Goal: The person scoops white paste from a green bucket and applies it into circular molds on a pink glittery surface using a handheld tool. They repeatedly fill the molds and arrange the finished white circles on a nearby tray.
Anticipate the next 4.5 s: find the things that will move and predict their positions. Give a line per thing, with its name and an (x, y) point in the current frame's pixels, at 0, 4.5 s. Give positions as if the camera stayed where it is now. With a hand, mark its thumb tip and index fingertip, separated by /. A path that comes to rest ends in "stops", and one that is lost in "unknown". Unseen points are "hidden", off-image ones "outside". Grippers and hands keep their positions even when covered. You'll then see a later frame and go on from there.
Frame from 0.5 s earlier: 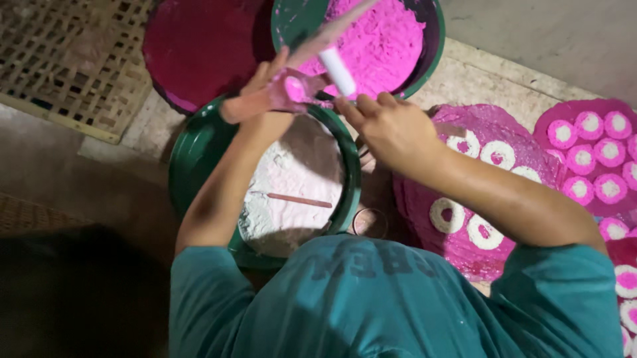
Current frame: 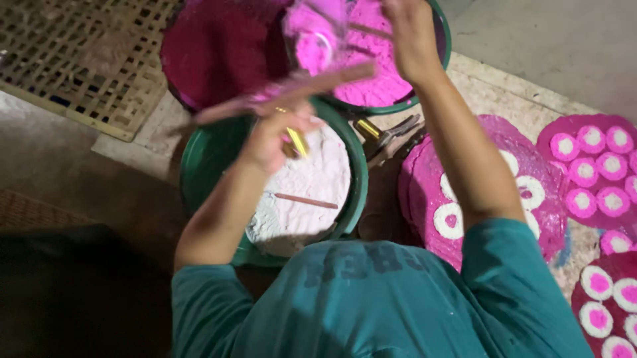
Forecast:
wooden hand press with brass cylinder: (287, 97) (480, 185)
left hand: (298, 117)/(300, 117) (433, 111)/(454, 126)
right hand: (386, 9)/outside (530, 214)/(494, 237)

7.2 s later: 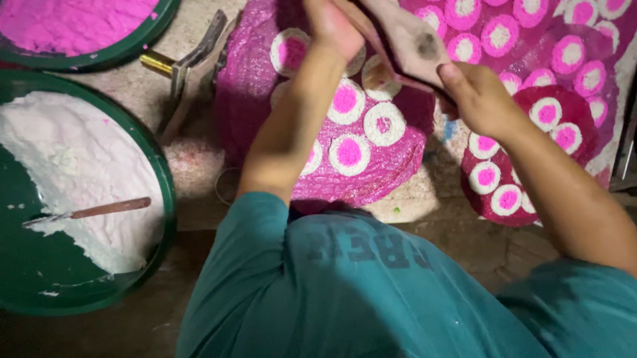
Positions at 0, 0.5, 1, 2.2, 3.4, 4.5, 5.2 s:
wooden hand press with brass cylinder: (406, 48) (393, 51) (401, 70) hidden outside stops
right hand: (449, 69)/(444, 100) (427, 63)/(431, 89) (446, 90)/(444, 118) outside (432, 244)/(427, 246) outside unknown

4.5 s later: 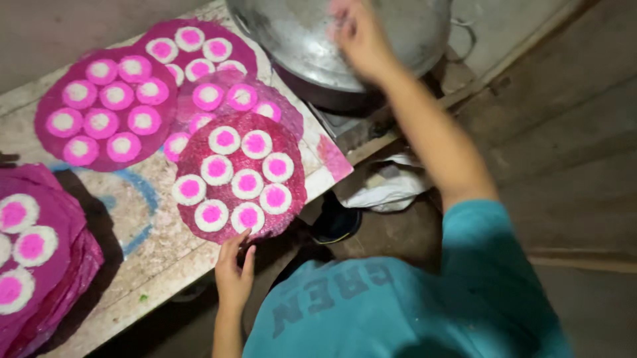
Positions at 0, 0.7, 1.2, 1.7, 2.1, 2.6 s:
large metal pot lid: (338, 32) outside outside (467, 20) (456, 42) (473, 32)
left hand: (254, 243)/(248, 226) (229, 248)/(221, 238) (247, 225)/(239, 213) (245, 223)/(237, 209) (256, 227)/(248, 213) (263, 229)/(255, 214)

